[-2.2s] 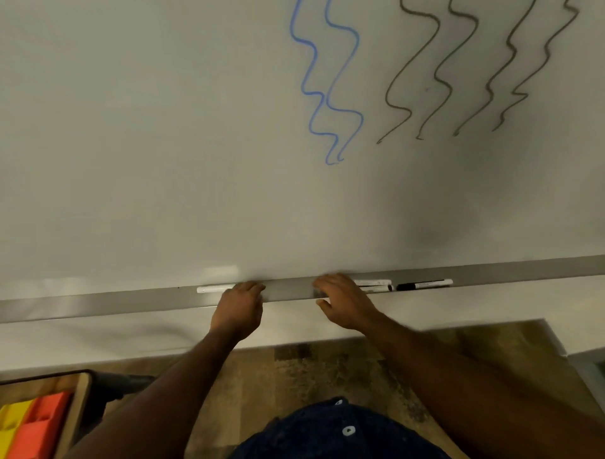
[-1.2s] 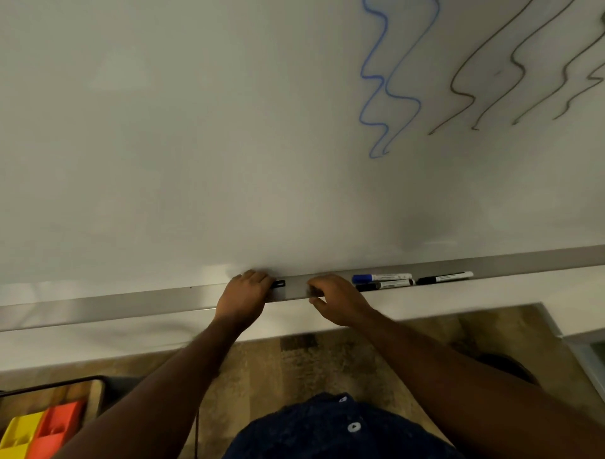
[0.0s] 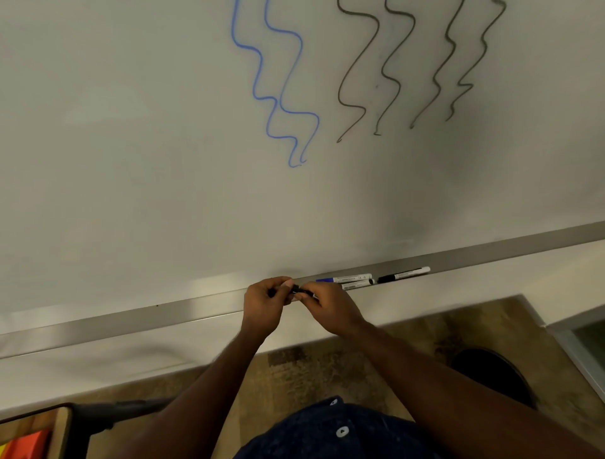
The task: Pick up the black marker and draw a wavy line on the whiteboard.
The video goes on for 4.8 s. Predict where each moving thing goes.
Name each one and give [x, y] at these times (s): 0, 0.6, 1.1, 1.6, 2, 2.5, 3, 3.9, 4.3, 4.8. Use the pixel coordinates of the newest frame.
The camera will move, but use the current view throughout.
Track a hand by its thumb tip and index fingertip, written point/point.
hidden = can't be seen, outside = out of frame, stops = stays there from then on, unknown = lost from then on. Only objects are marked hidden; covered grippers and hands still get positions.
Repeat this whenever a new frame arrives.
black marker with white barrel: [301, 292] [333, 293] [341, 291] [326, 260] [292, 198] [230, 80] [203, 50] [229, 138] [184, 86] [277, 189]
left hand: [287, 281]/[293, 282] [279, 295]/[279, 289] [279, 295]/[281, 284] [266, 286]/[270, 273] [217, 190]/[198, 152] [156, 61]/outside [156, 79]/outside [191, 155]/[132, 96] [198, 173]/[144, 116] [205, 200]/[162, 156]
right hand: [298, 292]/[295, 290] [315, 290]/[312, 283] [333, 291]/[330, 279] [324, 267]/[308, 256] [307, 219]/[268, 176] [189, 52]/[189, 41] [176, 25]/outside [203, 118]/[210, 103] [158, 64]/[159, 38] [257, 181]/[261, 166]

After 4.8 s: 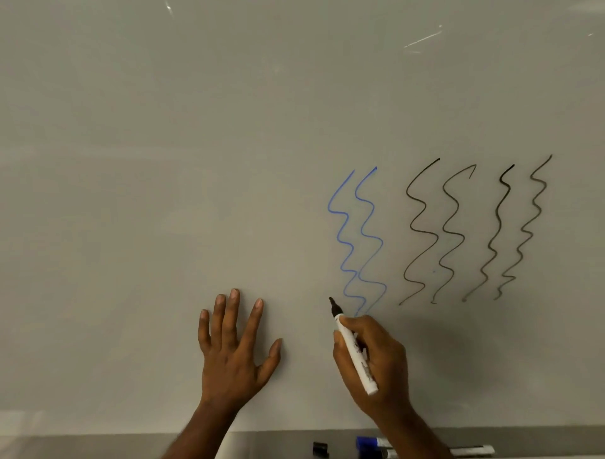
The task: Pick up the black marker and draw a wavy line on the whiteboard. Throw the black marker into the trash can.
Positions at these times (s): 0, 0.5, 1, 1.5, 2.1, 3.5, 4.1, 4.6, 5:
black marker with white barrel: [354, 347] [374, 375] [413, 422] outside [438, 452] outside outside hidden hidden
black marker cap: [320, 449] [320, 449] [320, 449] [325, 449] [395, 454] outside hidden hidden hidden
left hand: [277, 337]/[257, 298] [298, 377]/[287, 343] [311, 453]/[317, 435] [328, 447]/[329, 444] outside/[399, 449] outside outside outside outside
right hand: [334, 334]/[338, 321] [354, 363]/[358, 354] [397, 418]/[393, 419] outside [426, 441]/[417, 454] outside outside outside outside

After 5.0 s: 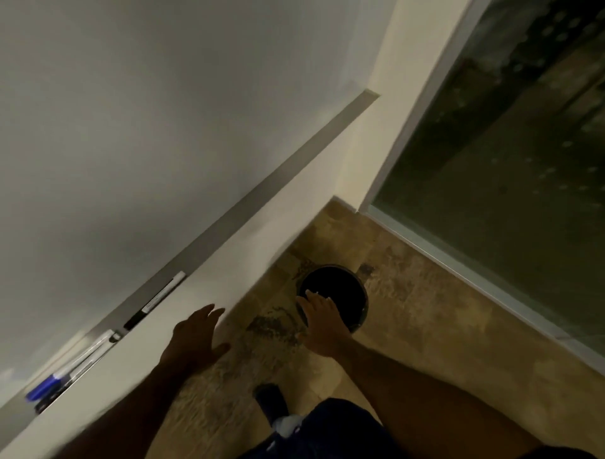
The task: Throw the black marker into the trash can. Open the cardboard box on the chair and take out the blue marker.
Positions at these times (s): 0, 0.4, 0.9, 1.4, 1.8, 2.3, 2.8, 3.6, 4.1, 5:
left hand: [233, 342]/[222, 304] [173, 399]/[141, 369] outside outside outside unknown
right hand: [295, 330]/[300, 293] [226, 364]/[223, 312] outside/[71, 439] outside outside unknown

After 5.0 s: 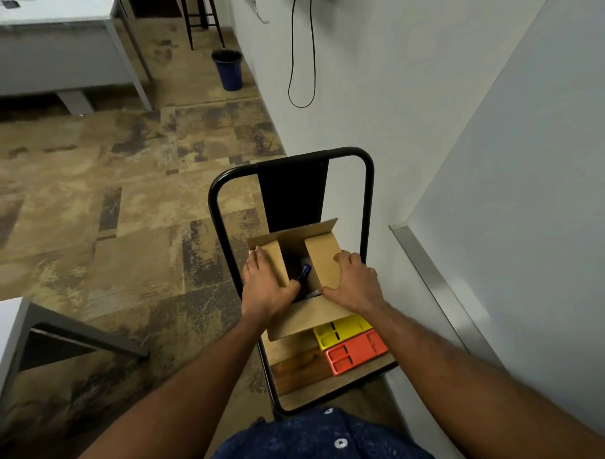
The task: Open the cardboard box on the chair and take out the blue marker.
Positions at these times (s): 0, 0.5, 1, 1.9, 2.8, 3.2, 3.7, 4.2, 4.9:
blue marker with white barrel: hidden [309, 293] [309, 293] [309, 293] [302, 294] [302, 291] [299, 286] [307, 262] [321, 254]
blue marker with white barrel: hidden hidden hidden hidden hidden hidden hidden [304, 264] [320, 237]
blue marker with white barrel: hidden hidden hidden hidden hidden hidden hidden [304, 271] [305, 250]
left hand: [296, 281]/[257, 246] [247, 278]/[245, 244] [235, 281]/[222, 258] [267, 273]/[257, 249] [238, 271]/[232, 255] [241, 268]/[236, 252] [243, 265]/[238, 250] [245, 252]/[242, 237] [302, 232]/[313, 224]
right hand: [319, 287]/[335, 256] [353, 256]/[349, 254] [370, 256]/[375, 244] [302, 288]/[298, 285] [301, 304]/[293, 286] [302, 302]/[294, 290] [291, 294]/[294, 293] [296, 268]/[292, 262] [313, 227]/[306, 223]

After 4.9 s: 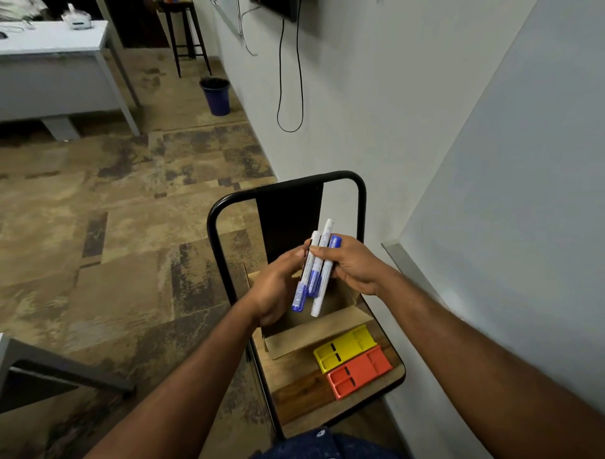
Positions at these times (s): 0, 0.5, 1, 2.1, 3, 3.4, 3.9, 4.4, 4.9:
blue marker with white barrel: [325, 276] [328, 277] [348, 267] [360, 273] [362, 308] [394, 298] [384, 282] [406, 300] [446, 328]
blue marker with white barrel: [320, 258] [323, 258] [332, 259] [344, 254] [328, 257] [328, 273] [365, 297] [385, 304] [414, 329]
blue marker with white barrel: [306, 272] [301, 278] [301, 281] [291, 263] [313, 271] [317, 277] [353, 297] [372, 302] [402, 327]
left hand: [303, 254]/[313, 246] [305, 272]/[319, 267] [304, 273]/[319, 267] [276, 247]/[296, 243] [308, 247]/[312, 238] [316, 253]/[322, 243] [359, 273]/[371, 269] [385, 282]/[392, 278] [417, 310]/[422, 301]
right hand: [313, 249]/[306, 245] [316, 245]/[313, 247] [314, 259]/[309, 245] [329, 237]/[329, 251] [332, 270]/[335, 260] [382, 271]/[380, 266] [366, 242]/[364, 267] [388, 267]/[372, 269] [438, 293]/[415, 291]

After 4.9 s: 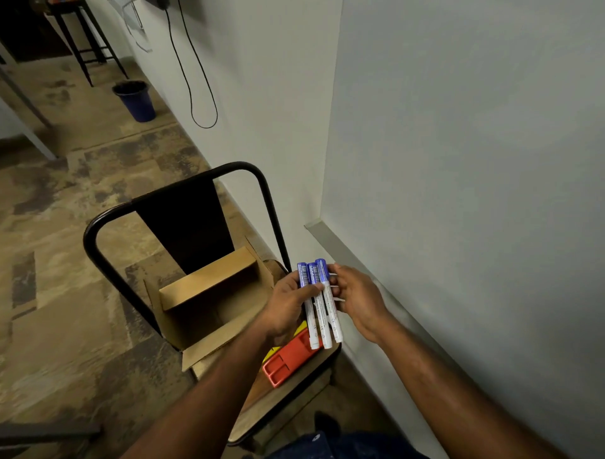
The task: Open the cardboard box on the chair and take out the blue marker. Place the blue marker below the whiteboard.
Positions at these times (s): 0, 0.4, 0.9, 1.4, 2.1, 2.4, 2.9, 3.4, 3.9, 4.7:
blue marker with white barrel: [330, 301] [367, 362] outside outside outside outside outside outside outside outside
blue marker with white barrel: [320, 306] [354, 362] outside outside outside outside outside outside outside outside
blue marker with white barrel: [308, 306] [339, 355] outside outside outside outside outside outside outside outside
left hand: [319, 286]/[324, 276] [354, 338]/[362, 329] outside outside outside outside outside outside outside outside
right hand: [336, 265]/[316, 268] [371, 324]/[349, 324] outside outside outside outside outside outside outside outside

